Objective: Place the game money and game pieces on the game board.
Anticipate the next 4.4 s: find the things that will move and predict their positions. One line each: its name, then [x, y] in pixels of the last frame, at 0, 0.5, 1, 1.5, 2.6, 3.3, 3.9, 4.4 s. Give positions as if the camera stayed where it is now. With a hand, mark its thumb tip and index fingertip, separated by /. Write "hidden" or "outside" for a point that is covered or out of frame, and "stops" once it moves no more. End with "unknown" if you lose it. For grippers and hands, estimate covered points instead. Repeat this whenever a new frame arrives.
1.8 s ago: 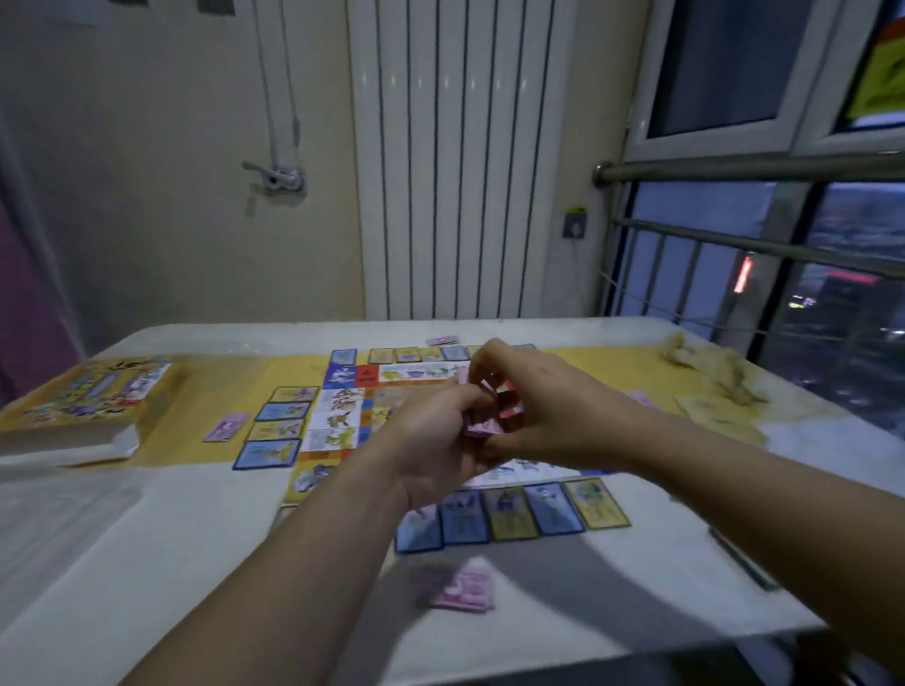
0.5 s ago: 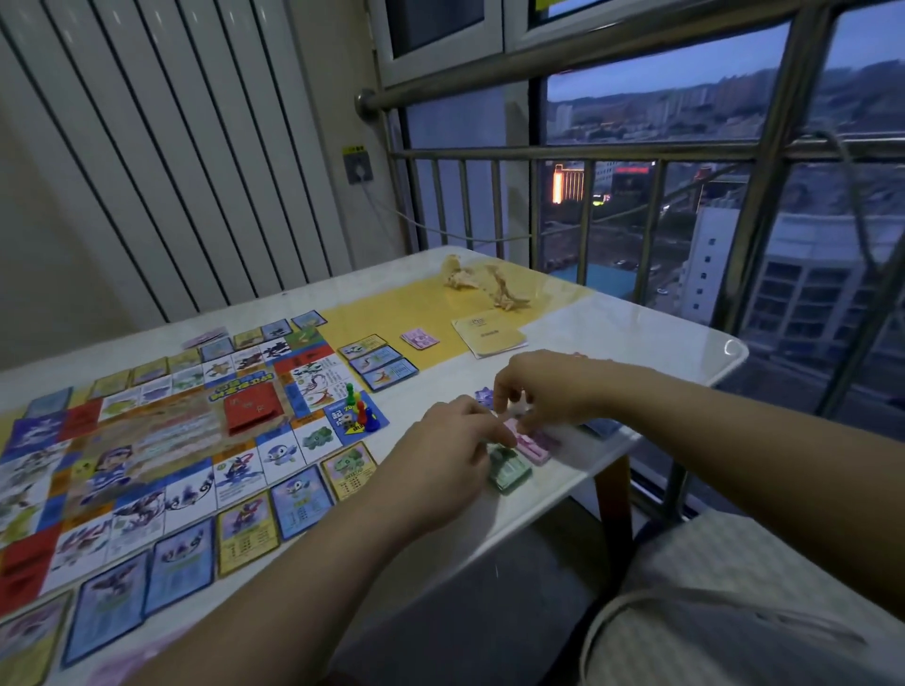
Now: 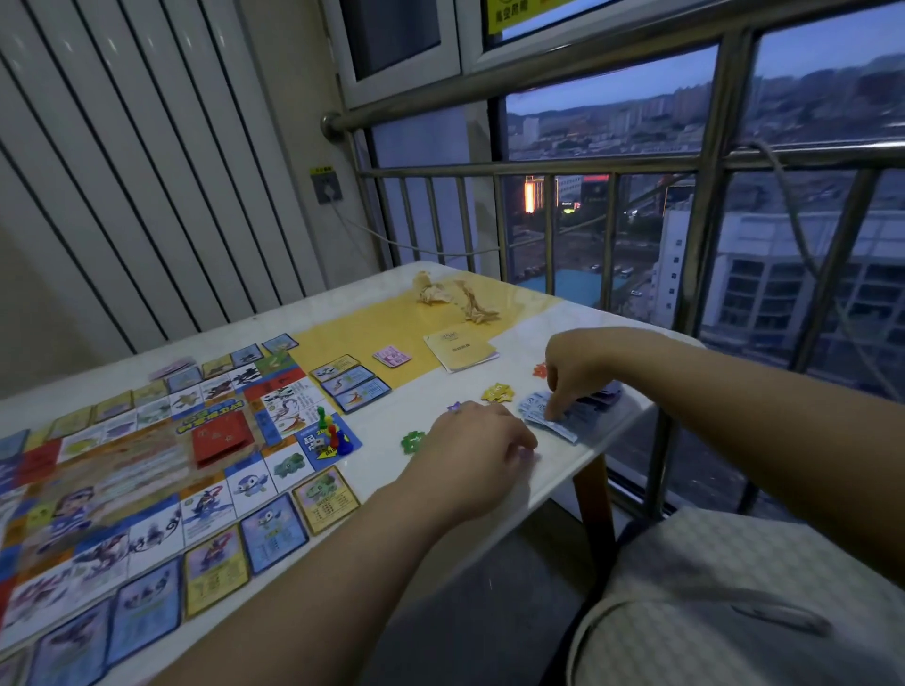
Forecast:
stack of blue game money: [556, 416] [558, 419] [546, 413] [473, 339] outside outside outside outside
left hand: [527, 439]/[539, 436] [519, 437]/[539, 444] [519, 438]/[539, 449] [449, 325]/[420, 299] [10, 588]/[11, 567] [9, 640]/[7, 614] outside [7, 621]/[5, 581]
right hand: [535, 414]/[553, 388] [535, 426]/[551, 382] [533, 424]/[554, 397] [460, 347]/[460, 342] outside outside [84, 685]/[77, 679] outside/[12, 632]

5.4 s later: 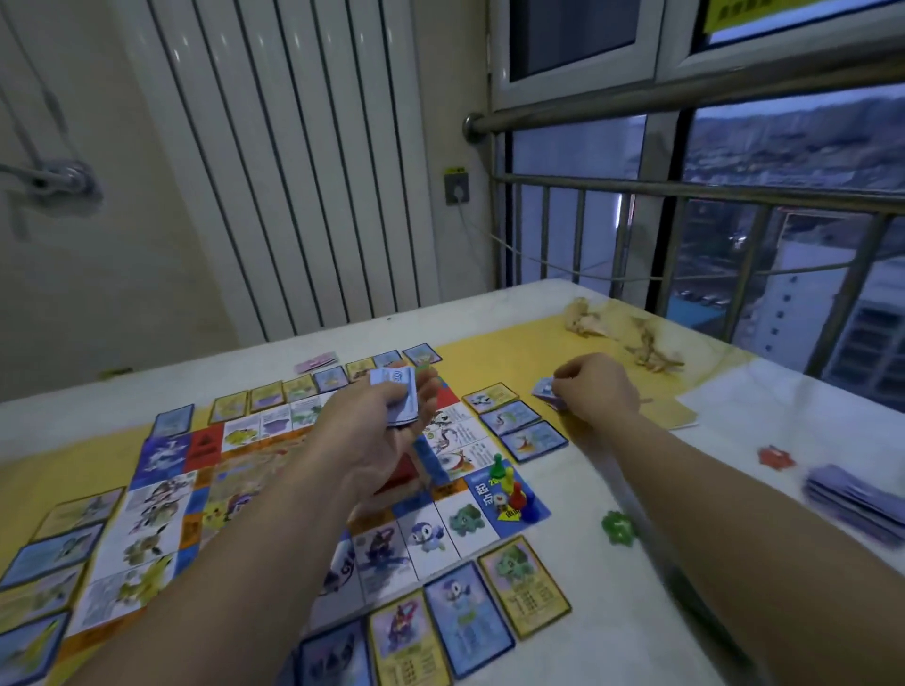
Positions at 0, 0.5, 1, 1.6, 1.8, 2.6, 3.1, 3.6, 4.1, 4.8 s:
stack of blue game money: [396, 395] [341, 402] [113, 427] [85, 438] [111, 430] outside outside outside [458, 518] [811, 538]
blue game banknote: hidden hidden [287, 399] [312, 363] stops
left hand: [404, 383]/[420, 371] [370, 396]/[372, 379] [158, 405]/[154, 384] [96, 410]/[99, 396] [114, 414]/[121, 383] outside outside [44, 612]/[51, 600] [493, 523]/[511, 541] [725, 544]/[729, 483]
right hand: [559, 378]/[553, 378] [437, 340]/[441, 351] [293, 386]/[307, 378] [314, 343]/[330, 342] [258, 326]/[267, 332] outside outside outside [473, 509]/[456, 456] [798, 513]/[779, 498]

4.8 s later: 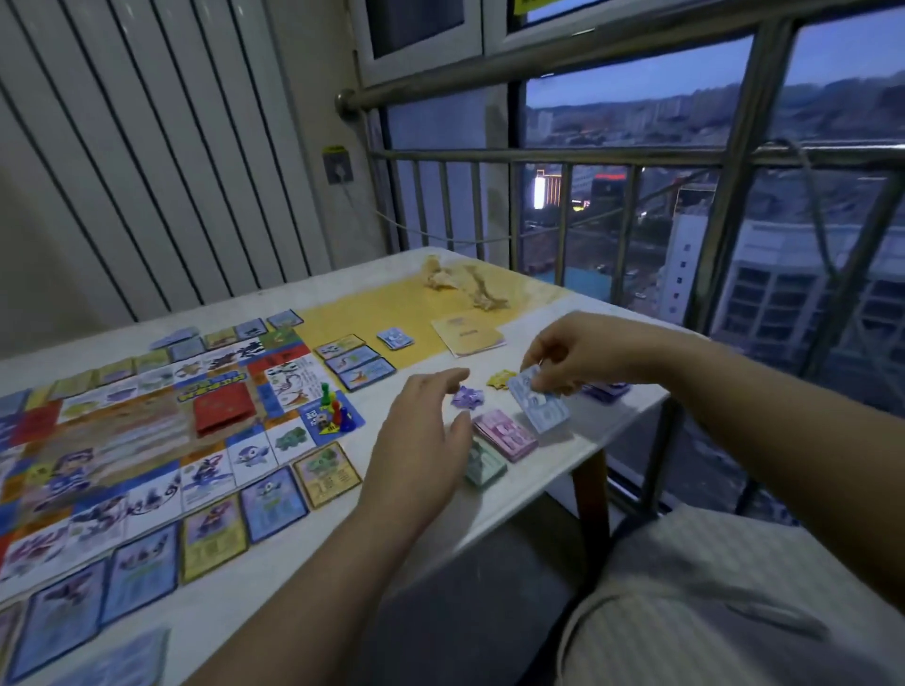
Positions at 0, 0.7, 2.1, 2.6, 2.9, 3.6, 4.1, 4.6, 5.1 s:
stack of purple game money: [605, 390] [597, 382] [575, 368] [333, 394] [40, 587] outside outside outside outside
left hand: [464, 407]/[472, 364] [442, 416]/[467, 392] [442, 412]/[467, 390] [337, 366]/[371, 342] [131, 496]/[178, 451] outside outside outside outside
right hand: [530, 382]/[523, 376] [581, 366]/[616, 364] [576, 389]/[582, 372] [338, 391]/[305, 325] [71, 598]/[34, 423] outside outside outside/[85, 671] outside

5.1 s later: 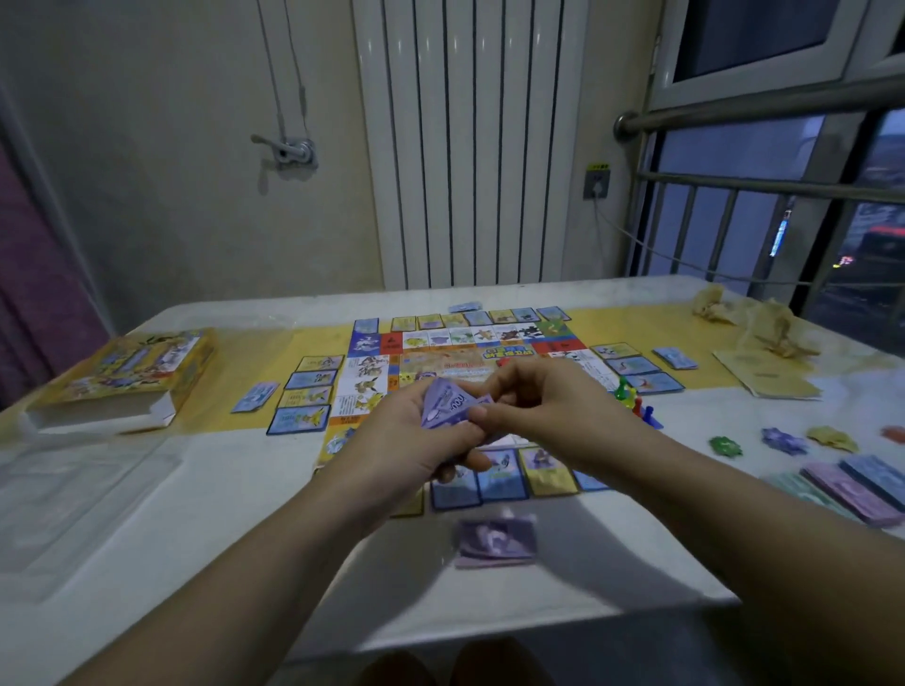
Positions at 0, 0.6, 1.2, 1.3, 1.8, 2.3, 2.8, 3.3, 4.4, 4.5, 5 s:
stack of purple game money: [450, 407] [545, 320] [495, 327] [475, 325] [384, 286] [342, 301] [320, 294] [211, 355] [271, 378] [317, 373] [621, 324]
purple game banknote: hidden [663, 324] [673, 358] stops
purple game banknote: hidden hidden hidden hidden [414, 285] [455, 299] [464, 307] stops
purple game banknote: hidden hidden hidden hidden hidden hidden hidden [237, 339] [256, 397] stops
left hand: [489, 422]/[492, 398] [553, 306]/[570, 300] [506, 318]/[514, 308] [490, 316]/[496, 304] [405, 286]/[402, 272] [348, 280]/[353, 278] [329, 285]/[337, 276] [245, 353]/[247, 333] [291, 363]/[303, 325] [338, 362]/[352, 343] [642, 345]/[668, 343]
right hand: [463, 414]/[475, 407] [674, 319]/[667, 323] [657, 324]/[657, 333] [591, 296]/[592, 305] [420, 282]/[422, 288] [458, 287]/[465, 285] [403, 264]/[410, 273] [220, 350]/[242, 346] [245, 416]/[222, 294] [292, 408]/[275, 285] [642, 334]/[616, 278]

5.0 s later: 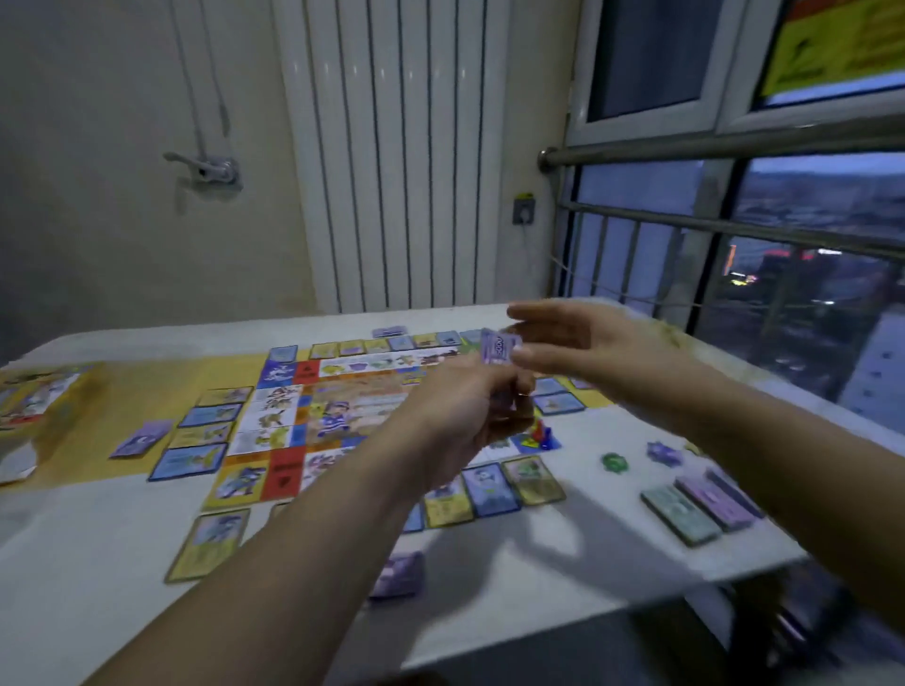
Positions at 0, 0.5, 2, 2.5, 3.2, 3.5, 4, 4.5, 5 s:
stack of purple game money: [499, 355] [781, 374] hidden hidden hidden hidden [814, 517] stops
bunch of green star tokens: hidden hidden [613, 461] [596, 423] [502, 424] [513, 455] [479, 503] [338, 482] [277, 512]
green star token: hidden hidden hidden [603, 466] [606, 474] [595, 533] [623, 560] [511, 569] [386, 580]
left hand: [520, 374]/[539, 373] [728, 401]/[742, 388] [618, 460]/[610, 448] [600, 431]/[607, 430] [518, 411]/[534, 400] [528, 437]/[548, 421] [491, 487]/[510, 472] [338, 482]/[354, 444] [292, 509]/[309, 480]
right hand: [503, 368]/[494, 311] [787, 369]/[793, 362] [618, 442]/[623, 429] [611, 465]/[605, 451] [610, 480]/[607, 466] [598, 539]/[579, 523] [629, 598]/[611, 577] [455, 552]/[441, 551] [375, 579]/[360, 564]

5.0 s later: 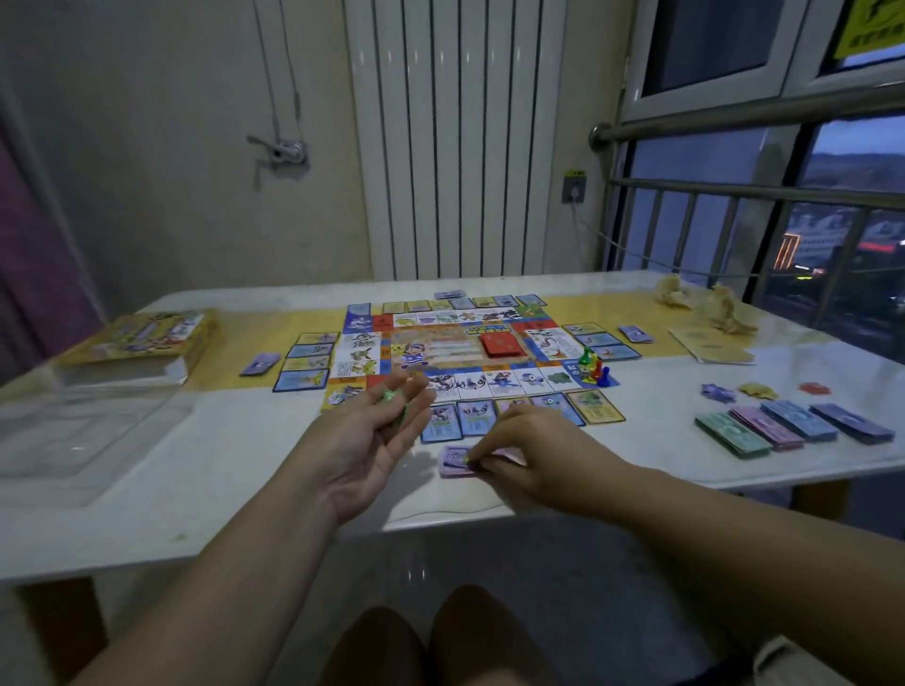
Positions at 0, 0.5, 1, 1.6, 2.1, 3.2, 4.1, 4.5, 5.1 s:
bunch of green star tokens: [392, 399] [447, 368] [503, 319] [548, 306] hidden [359, 306] [206, 355] [286, 312] [603, 270]
green star token: hidden hidden [545, 302] [635, 330] [635, 330] hidden hidden hidden hidden
green star token: hidden hidden hidden hidden [454, 282] hidden [400, 273] hidden hidden
left hand: [407, 394]/[419, 372] [471, 382]/[490, 353] [504, 323]/[527, 308] [548, 311]/[557, 318] [452, 293]/[454, 299] [368, 290]/[379, 288] [208, 355]/[208, 329] [284, 308]/[288, 281] [600, 274]/[616, 254]
right hand: [471, 451]/[456, 444] [449, 363]/[461, 368] [538, 292]/[538, 300] [634, 296]/[633, 306] [451, 284]/[452, 288] [373, 271]/[374, 287] [253, 311]/[255, 319] [285, 306]/[291, 310] [601, 284]/[603, 275]

